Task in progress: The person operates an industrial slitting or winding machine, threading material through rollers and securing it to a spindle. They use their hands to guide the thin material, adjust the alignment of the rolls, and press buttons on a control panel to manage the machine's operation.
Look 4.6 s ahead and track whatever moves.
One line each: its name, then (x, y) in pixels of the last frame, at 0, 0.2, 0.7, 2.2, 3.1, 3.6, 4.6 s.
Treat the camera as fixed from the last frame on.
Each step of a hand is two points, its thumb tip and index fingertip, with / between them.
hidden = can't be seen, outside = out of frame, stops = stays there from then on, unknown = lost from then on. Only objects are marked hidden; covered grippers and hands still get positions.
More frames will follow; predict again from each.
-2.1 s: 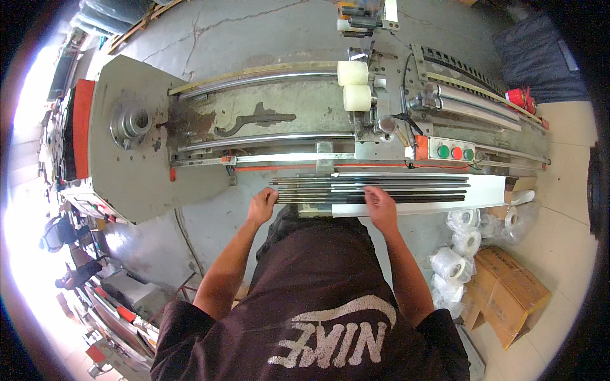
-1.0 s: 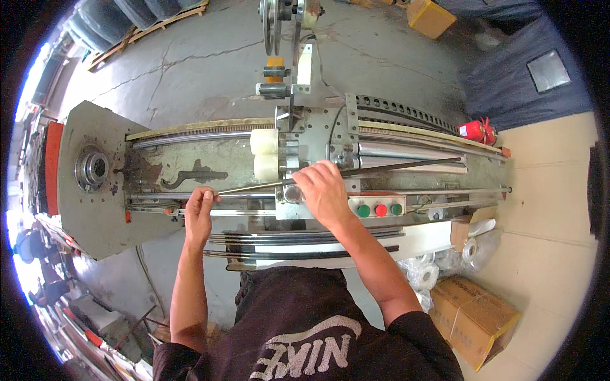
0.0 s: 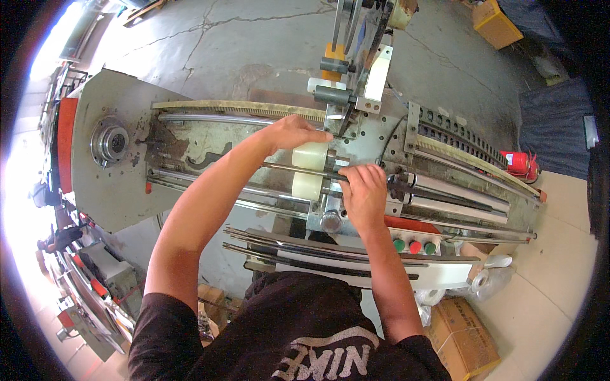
black-wrapped metal rod: (376, 181) (374, 184) (366, 194) (359, 191) (361, 196) (356, 189) (377, 182)
left hand: (326, 140)/(316, 141) (323, 135)/(319, 135) (281, 183)/(286, 182) (302, 191)/(301, 178) (303, 194)/(308, 154) (302, 182)/(307, 146) (303, 199)/(314, 167)
right hand: (343, 182)/(344, 173) (341, 185)/(343, 175) (338, 195)/(340, 184) (340, 193)/(343, 182) (340, 196)/(343, 186) (307, 184)/(317, 184) (354, 183)/(358, 173)

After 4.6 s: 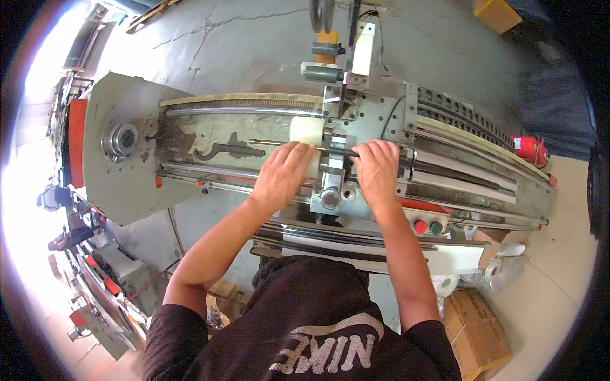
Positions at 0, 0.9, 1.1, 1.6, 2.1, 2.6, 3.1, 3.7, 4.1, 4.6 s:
black-wrapped metal rod: (376, 157) (376, 153) (375, 155) (353, 154) (280, 140) (256, 135) (242, 131) (243, 129) (230, 128) (226, 128)
sliding machine carriage with white rollers and buttons: (367, 152) (367, 152) (367, 152) (353, 153) (274, 142) (215, 142) (193, 143) stops
left hand: (305, 177)/(313, 144) (306, 172)/(312, 141) (307, 172)/(314, 142) (300, 166)/(308, 141) (230, 154)/(235, 135) (179, 157)/(177, 132) (176, 151)/(175, 126) (177, 147)/(175, 129) (174, 143)/(171, 126) (172, 140)/(170, 123)
right hand: (354, 160)/(357, 148) (382, 230)/(392, 213) (343, 243)/(346, 226) (330, 243)/(332, 225) (265, 234)/(265, 217) (255, 219)/(261, 197) (373, 159)/(400, 141) (371, 160)/(395, 140) (352, 161)/(377, 138) (334, 161)/(354, 135)

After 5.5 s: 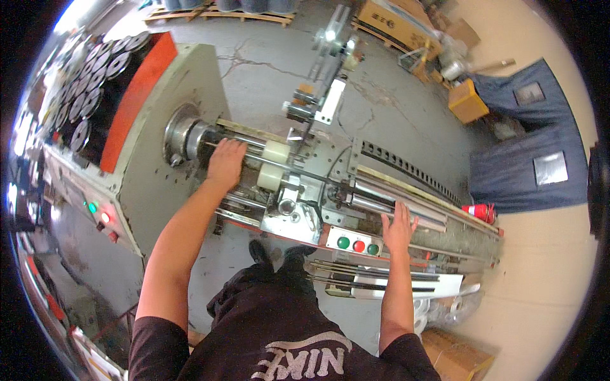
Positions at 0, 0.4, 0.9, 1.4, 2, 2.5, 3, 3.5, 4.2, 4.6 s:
black-wrapped metal rod: (307, 174) (301, 173) (296, 172) (287, 168) (275, 165) (266, 162) (257, 159) (249, 156) (239, 152) (235, 151)
left hand: (237, 163)/(244, 145) (235, 169)/(244, 148) (246, 170)/(255, 153) (234, 166)/(238, 149) (244, 170)/(251, 157) (245, 170)/(252, 155) (214, 159)/(217, 146) (263, 177)/(269, 159) (208, 155)/(211, 140) (191, 150)/(192, 139)

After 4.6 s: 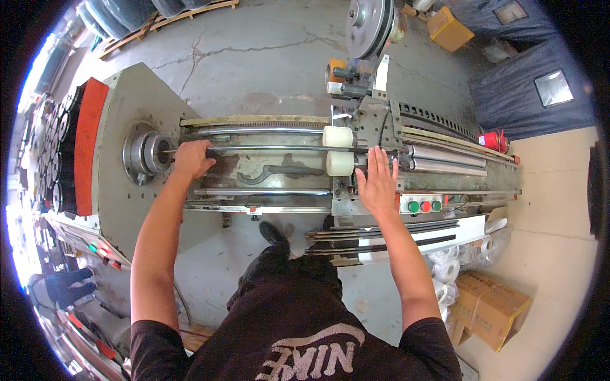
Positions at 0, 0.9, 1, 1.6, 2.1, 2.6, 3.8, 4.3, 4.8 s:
black-wrapped metal rod: (272, 148) (273, 146) (267, 146) (257, 155) (261, 156) (262, 155) (257, 146) stops
left hand: (212, 162)/(209, 149) (309, 163)/(308, 146) (310, 163)/(310, 145) (234, 164)/(231, 144) (272, 164)/(269, 145) (325, 165)/(324, 154) (324, 167)/(328, 137) (329, 157)/(325, 126) (333, 147)/(330, 123)

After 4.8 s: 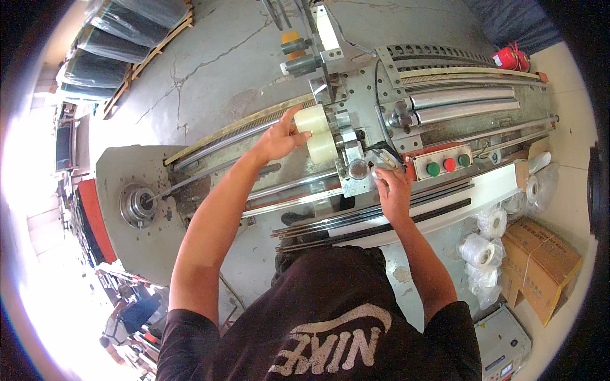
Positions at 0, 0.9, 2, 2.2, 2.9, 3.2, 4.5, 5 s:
black-wrapped metal rod: (229, 164) (218, 163) (209, 165) (210, 165) (210, 165) (209, 163) (220, 159) (219, 164)
left hand: (307, 136)/(300, 108) (303, 129)/(297, 131) (300, 125)/(298, 127) (300, 127)/(297, 129) (301, 131)/(291, 129) (299, 128)/(290, 127) (302, 134)/(297, 133) (305, 141)/(300, 138)
right hand: (378, 181)/(380, 169) (309, 149)/(319, 144) (315, 105)/(310, 110) (325, 128)/(321, 133) (328, 122)/(323, 128) (328, 141)/(321, 143) (369, 181)/(368, 173) (337, 206)/(329, 191)

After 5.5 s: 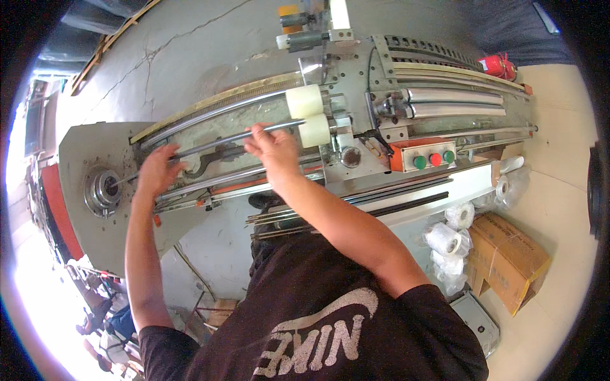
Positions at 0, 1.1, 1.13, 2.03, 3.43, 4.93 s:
black-wrapped metal rod: (210, 145) (346, 199) (345, 199) (350, 201) stops
black-wrapped metal rod: (351, 217) (351, 217) (351, 217) (341, 232) (376, 98) hidden
left hand: (182, 162)/(177, 145) (263, 211)/(253, 205) (263, 212)/(252, 205) (249, 225)/(251, 226) (248, 131)/(251, 130) (286, 137)/(285, 138)
right hand: (258, 125)/(253, 127) (435, 172)/(432, 170) (432, 174)/(429, 171) (314, 224)/(313, 216) (341, 122)/(338, 109) unknown

